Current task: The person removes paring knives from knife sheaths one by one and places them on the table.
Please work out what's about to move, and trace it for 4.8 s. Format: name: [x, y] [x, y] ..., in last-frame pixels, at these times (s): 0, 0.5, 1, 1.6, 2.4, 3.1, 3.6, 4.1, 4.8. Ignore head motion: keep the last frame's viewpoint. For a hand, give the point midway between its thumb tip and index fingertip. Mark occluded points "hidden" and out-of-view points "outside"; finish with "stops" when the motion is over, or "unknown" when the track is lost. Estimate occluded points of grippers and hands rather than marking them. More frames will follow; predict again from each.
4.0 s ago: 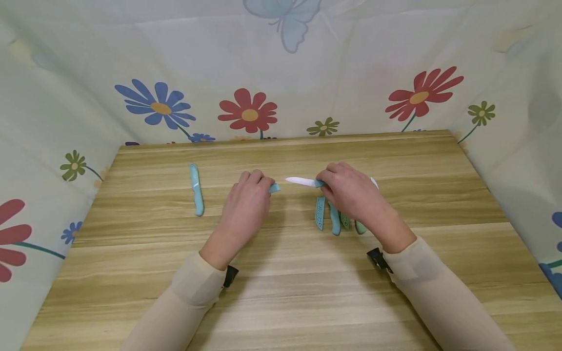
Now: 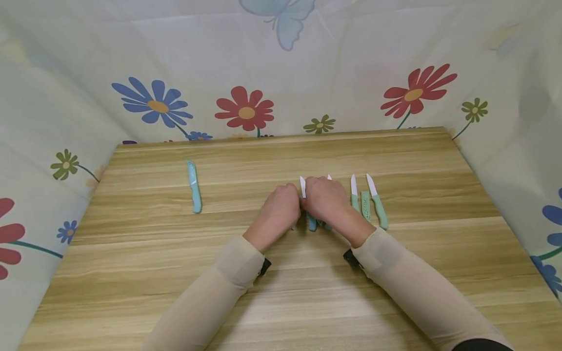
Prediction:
blue paring knife with white blade: [195, 189] [195, 189] [195, 189] [195, 189] [195, 189] [195, 189] [195, 189] [201, 188] [207, 185]
left hand: [289, 203] [287, 203] [281, 198] [259, 186] [204, 168] [189, 172] [185, 172] [186, 171] [193, 172]
right hand: [301, 200] [302, 199] [298, 193] [284, 190] [260, 195] [242, 202] [235, 205] [222, 203] [217, 202]

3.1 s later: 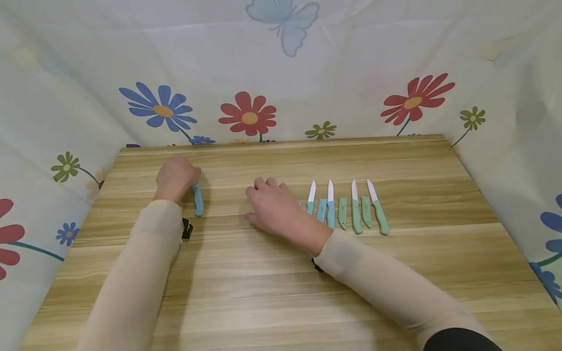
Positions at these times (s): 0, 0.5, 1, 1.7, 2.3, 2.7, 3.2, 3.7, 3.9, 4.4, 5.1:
blue paring knife with white blade: [198, 192] [197, 192] [203, 192] [209, 188] [219, 186] [229, 181] [246, 180] [260, 177] [266, 177] [280, 177] [296, 188]
blue knife sheath: [195, 177] [194, 179] [197, 181] [202, 179] [209, 177] [218, 172] [230, 171] [242, 171] [248, 173] [260, 177] [277, 191]
left hand: [191, 175] [187, 175] [189, 174] [195, 175] [201, 171] [212, 165] [223, 161] [232, 162] [237, 165] [248, 173] [262, 189]
right hand: [244, 205] [237, 208] [224, 206] [219, 205] [229, 199] [239, 195] [255, 193] [274, 187] [282, 184] [296, 179] [311, 187]

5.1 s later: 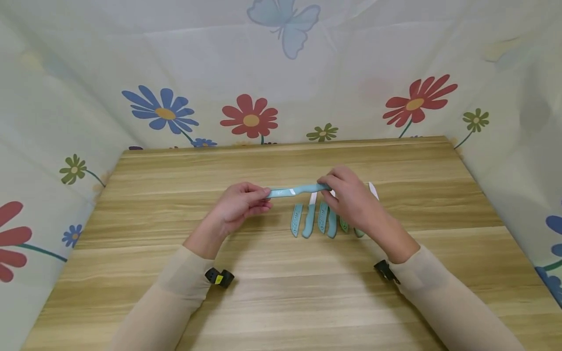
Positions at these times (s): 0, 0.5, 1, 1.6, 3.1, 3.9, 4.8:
left hand: [264, 191] [268, 192] [268, 192] [269, 185] [285, 196] stops
right hand: [314, 188] [317, 191] [317, 191] [317, 191] [316, 192] [298, 195] [299, 194]

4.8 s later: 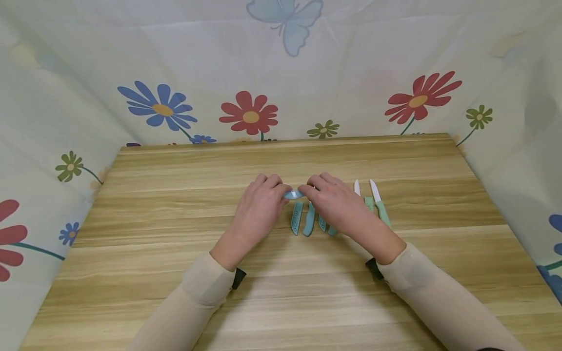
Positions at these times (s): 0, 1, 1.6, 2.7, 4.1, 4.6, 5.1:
blue paring knife with white blade: [300, 193] [301, 194] [302, 193] [304, 192] [308, 191] stops

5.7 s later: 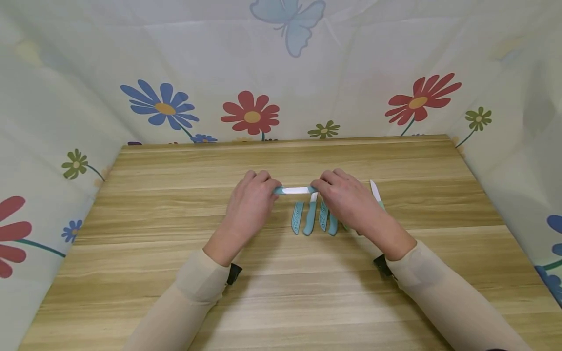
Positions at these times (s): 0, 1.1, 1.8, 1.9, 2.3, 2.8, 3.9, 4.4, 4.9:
blue paring knife with white blade: [313, 189] [319, 188] [313, 188] [313, 186] [305, 190] [291, 200] [285, 209] stops
blue knife sheath: [276, 191] [270, 189] [263, 191] [262, 191] [260, 192] [261, 196] [271, 204] [272, 212] [271, 215]
left hand: [274, 192] [265, 190] [258, 192] [258, 192] [256, 193] [256, 197] [265, 207] stops
right hand: [310, 190] [315, 188] [311, 189] [307, 188] [302, 192] [288, 200] [280, 203] stops

